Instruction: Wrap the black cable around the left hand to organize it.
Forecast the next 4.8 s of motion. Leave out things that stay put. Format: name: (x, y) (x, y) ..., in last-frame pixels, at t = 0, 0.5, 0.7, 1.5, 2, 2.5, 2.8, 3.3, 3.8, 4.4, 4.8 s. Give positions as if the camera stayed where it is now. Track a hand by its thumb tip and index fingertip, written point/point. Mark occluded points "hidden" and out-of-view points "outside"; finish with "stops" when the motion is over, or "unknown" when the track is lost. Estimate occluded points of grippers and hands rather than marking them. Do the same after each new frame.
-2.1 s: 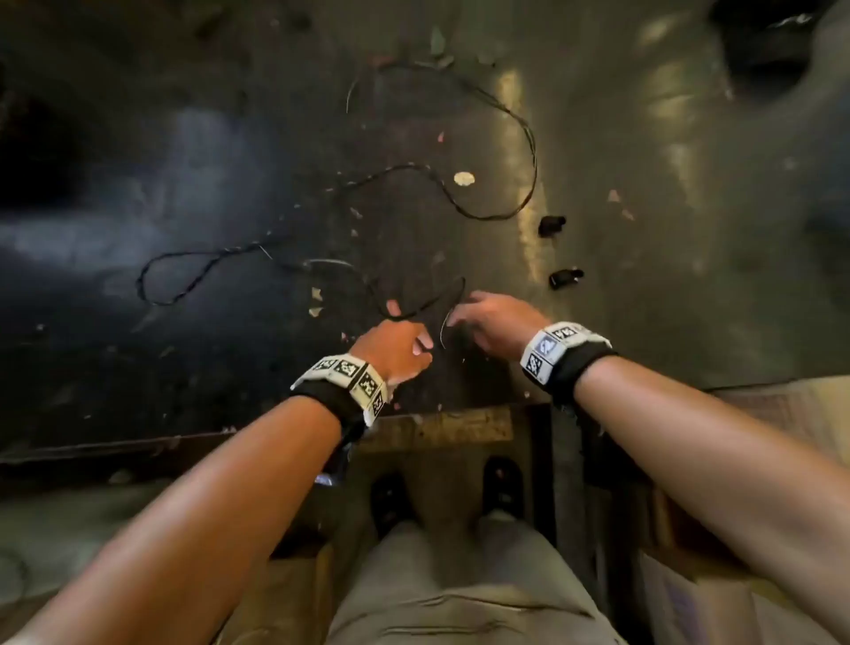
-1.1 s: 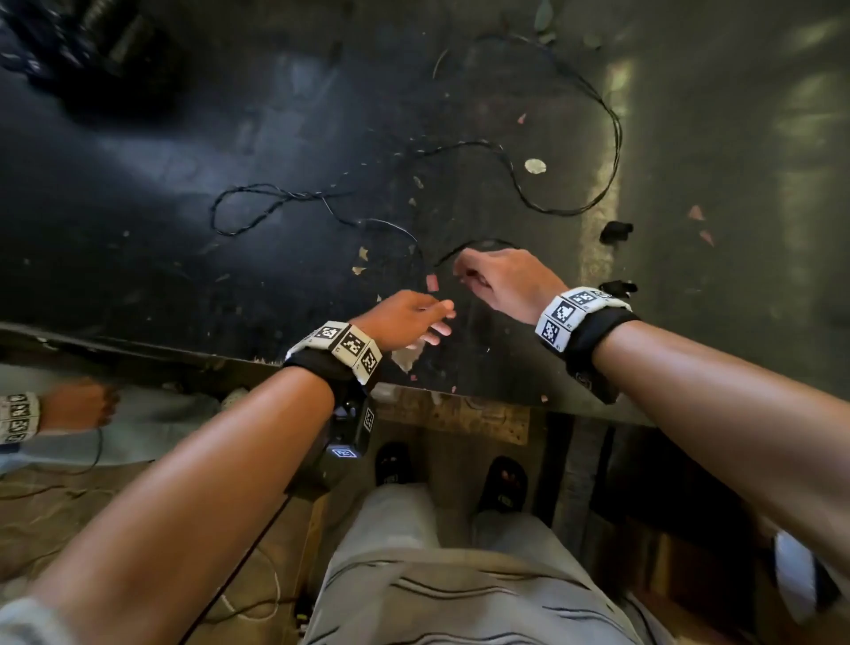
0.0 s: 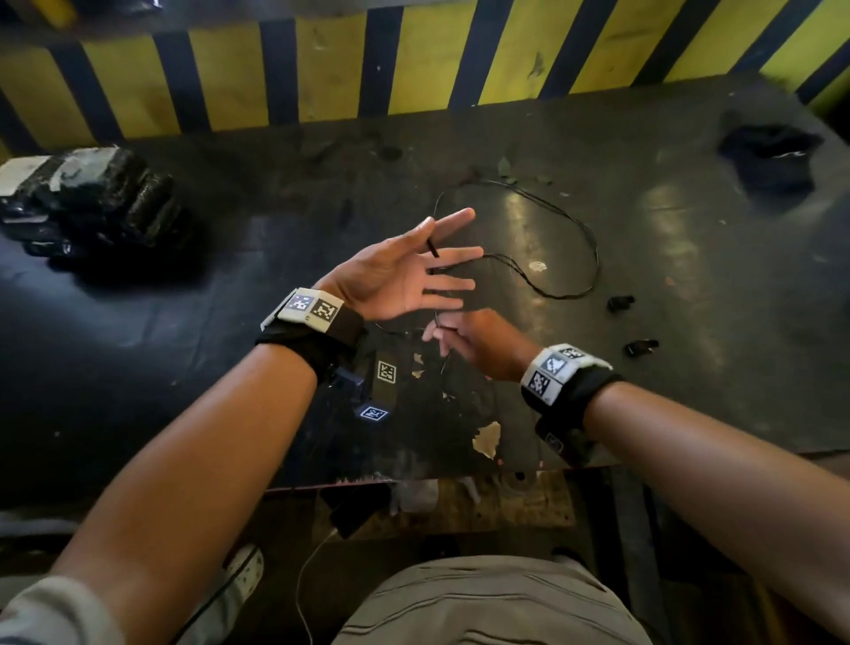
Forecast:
black cable: (491, 259) (482, 256) (483, 339) (448, 348) (426, 276) (429, 277) (401, 314) (394, 316) (388, 283) (378, 297) (395, 319)
left hand: (437, 230)/(474, 224) (415, 274)/(432, 266) (414, 292)/(436, 287) (396, 257)/(440, 243) (371, 227)/(398, 213) (388, 269)/(412, 263) (404, 300)/(430, 297) (395, 284)/(435, 279) (379, 231)/(409, 217) (376, 258)/(400, 248) (405, 283)/(423, 279)
right hand: (440, 333)/(429, 342) (433, 309)/(428, 322) (432, 261)/(432, 276) (437, 287)/(436, 291) (402, 344)/(392, 352) (403, 322)/(404, 337) (412, 255)/(404, 266) (421, 257)/(418, 257) (393, 351)/(388, 361) (394, 334)/(394, 347) (407, 258)/(399, 269)

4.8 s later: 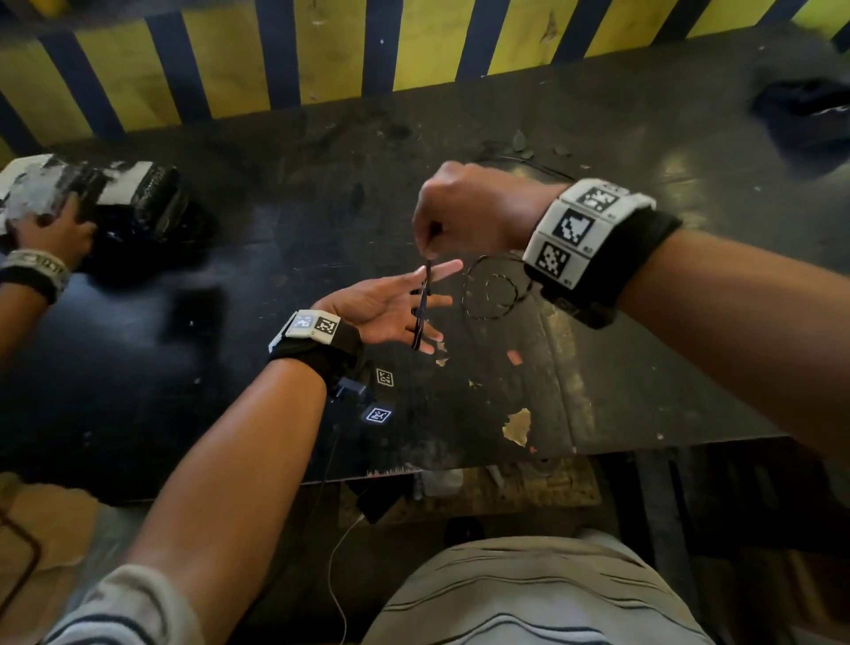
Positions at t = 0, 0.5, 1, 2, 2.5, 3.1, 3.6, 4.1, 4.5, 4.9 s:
black cable: (422, 309) (423, 305) (433, 273) (427, 316) (440, 324) (436, 277) (425, 279) (441, 312) (451, 310) (443, 281)
left hand: (434, 272)/(450, 265) (432, 271)/(467, 265) (433, 230)/(479, 217) (433, 276)/(453, 270) (454, 289)/(484, 287) (441, 237)/(484, 226) (429, 240)/(453, 230) (458, 276)/(478, 281) (464, 273)/(492, 278) (453, 246)/(497, 245)
right hand: (438, 246)/(430, 258) (429, 233)/(427, 228) (454, 285)/(456, 274) (452, 270)/(448, 280) (447, 224)/(439, 235) (460, 323)/(456, 336) (439, 341)/(446, 356) (460, 272)/(455, 276) (445, 241)/(451, 225) (479, 269)/(468, 273)

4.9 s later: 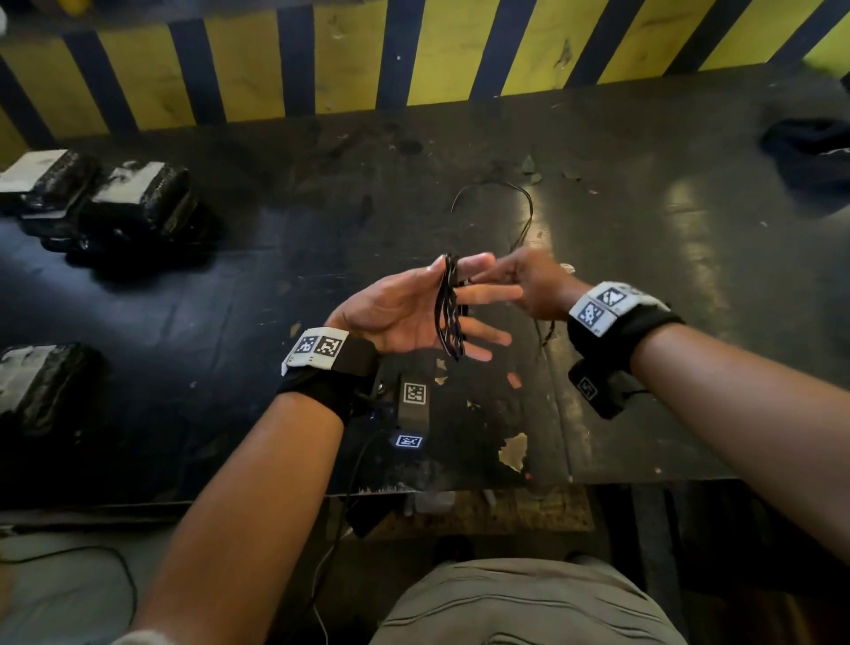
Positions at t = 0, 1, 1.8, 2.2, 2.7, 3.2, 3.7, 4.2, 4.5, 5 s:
black cable: (448, 306) (430, 333) (448, 333) (442, 306) (417, 274) (423, 304) (440, 326) (434, 329) (440, 305) (432, 261)
left hand: (461, 274)/(505, 275) (439, 297)/(458, 296) (457, 300)/(491, 295) (449, 267)/(498, 267) (424, 233)/(459, 227) (426, 268)/(454, 267) (456, 291)/(482, 292) (446, 293)/(477, 300) (447, 266)/(488, 273) (438, 220)/(471, 220)
right hand: (485, 294)/(474, 298) (457, 344)/(464, 348) (452, 263)/(454, 253) (477, 295)/(471, 297) (444, 380)/(443, 388) (450, 320)/(454, 332) (453, 250)/(449, 261) (447, 261)/(440, 260) (480, 284)/(474, 295) (445, 359)/(435, 361)

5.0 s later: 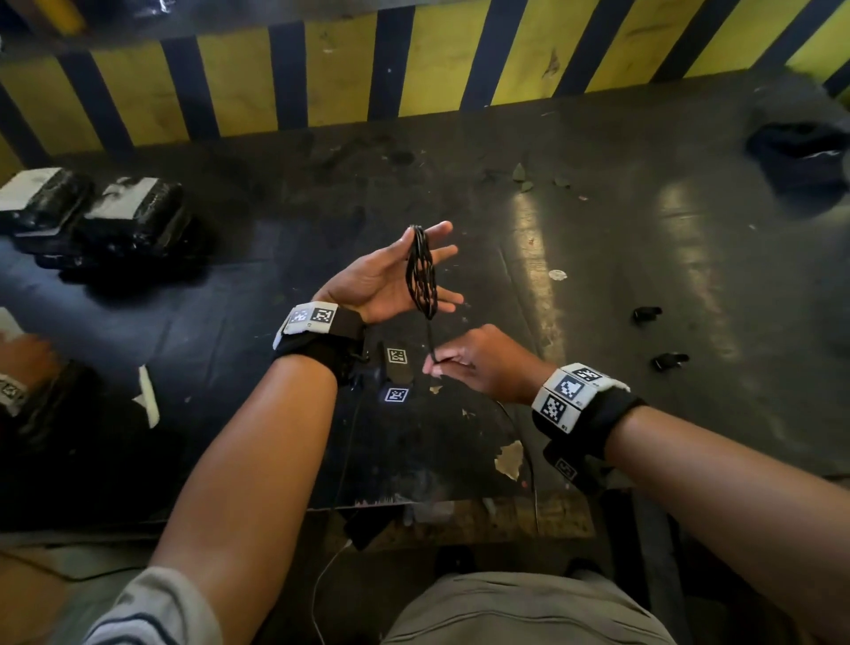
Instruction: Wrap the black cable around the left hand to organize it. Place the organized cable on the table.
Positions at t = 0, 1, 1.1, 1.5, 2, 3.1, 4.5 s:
black cable: (421, 273) (435, 333) (434, 332) (447, 284) (451, 264) (459, 349) (457, 324)
left hand: (425, 233)/(458, 232) (445, 303)/(474, 310) (444, 301)/(476, 310) (455, 252)/(498, 254) (457, 225)/(486, 222) (477, 318)/(496, 325) (449, 300)/(446, 305)
right hand: (437, 369)/(427, 371) (447, 252)/(442, 258) (450, 248)/(445, 251) (480, 309)/(479, 310) (459, 360)/(454, 363) (474, 277)/(468, 283) (482, 326)/(478, 320)

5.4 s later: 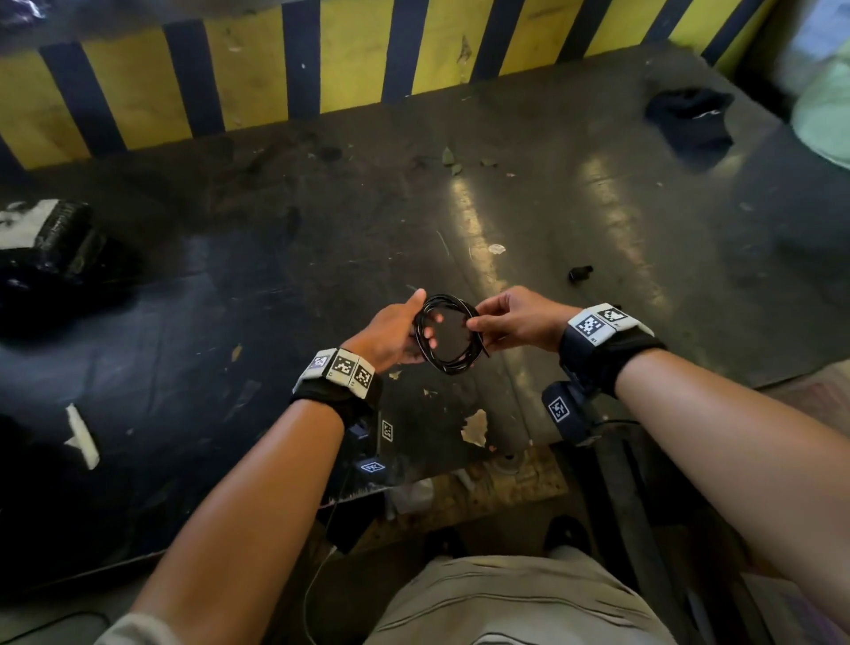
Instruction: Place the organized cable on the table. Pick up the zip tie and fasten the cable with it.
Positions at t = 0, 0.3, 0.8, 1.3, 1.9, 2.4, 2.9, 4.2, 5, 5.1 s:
black cable: (449, 334) (490, 343) (559, 308) (596, 305) (581, 306) (565, 327) (563, 330) (562, 334) (569, 324) (567, 327)
small black cable tie: (608, 311) (608, 311) (608, 311) (608, 311) (608, 311) (599, 323) (587, 318) stops
left hand: (421, 288)/(442, 321) (471, 295)/(481, 326) (554, 270)/(550, 291) (593, 272)/(588, 291) (578, 275)/(574, 290) (562, 297)/(558, 313) (556, 299)/(556, 314) (563, 299)/(566, 313) (568, 290)/(565, 306) (567, 292)/(563, 308)
right hand: (469, 325)/(466, 331) (501, 324)/(497, 330) (573, 287)/(564, 276) (630, 262)/(611, 283) (641, 312)/(630, 305) (604, 321)/(588, 322) (580, 325)/(587, 313) (581, 301)/(572, 312) (600, 303)/(590, 308) (595, 308)/(582, 309)

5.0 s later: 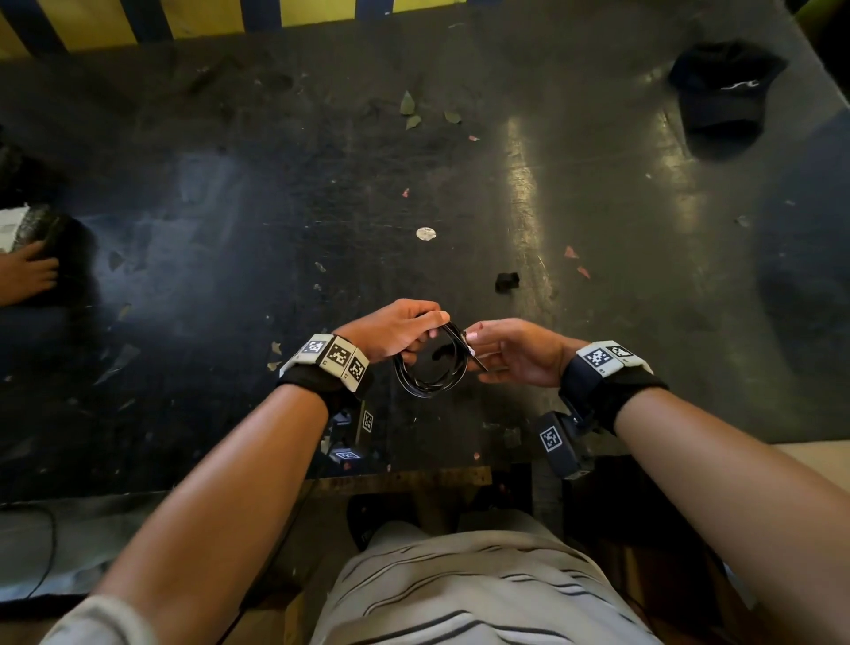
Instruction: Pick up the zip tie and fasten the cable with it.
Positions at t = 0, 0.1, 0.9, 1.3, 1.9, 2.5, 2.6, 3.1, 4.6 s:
black cable: (432, 359) (431, 360) (446, 366) (458, 369) (466, 368) (473, 362) (477, 363) (513, 338) (555, 308)
small black cable tie: (454, 350) (452, 350) (462, 360) (474, 360) (483, 353) (488, 350) (493, 351) (537, 329) (581, 301)
small black cable tie: (506, 282) (506, 282) (506, 282) (506, 282) (506, 282) (506, 282) (506, 282) (506, 282) (521, 314)
left hand: (446, 316)/(434, 335) (445, 317)/(433, 336) (464, 324)/(453, 341) (472, 327)/(460, 346) (481, 328)/(468, 347) (484, 322)/(474, 346) (490, 323)/(479, 347) (504, 313)/(512, 311) (513, 318)/(512, 317)
right hand: (468, 342)/(462, 343) (463, 346)/(456, 341) (460, 368)/(461, 367) (469, 356)/(466, 363) (483, 355)/(475, 347) (480, 349)/(484, 354) (485, 349)/(489, 357) (525, 328)/(536, 313) (574, 308)/(577, 281)

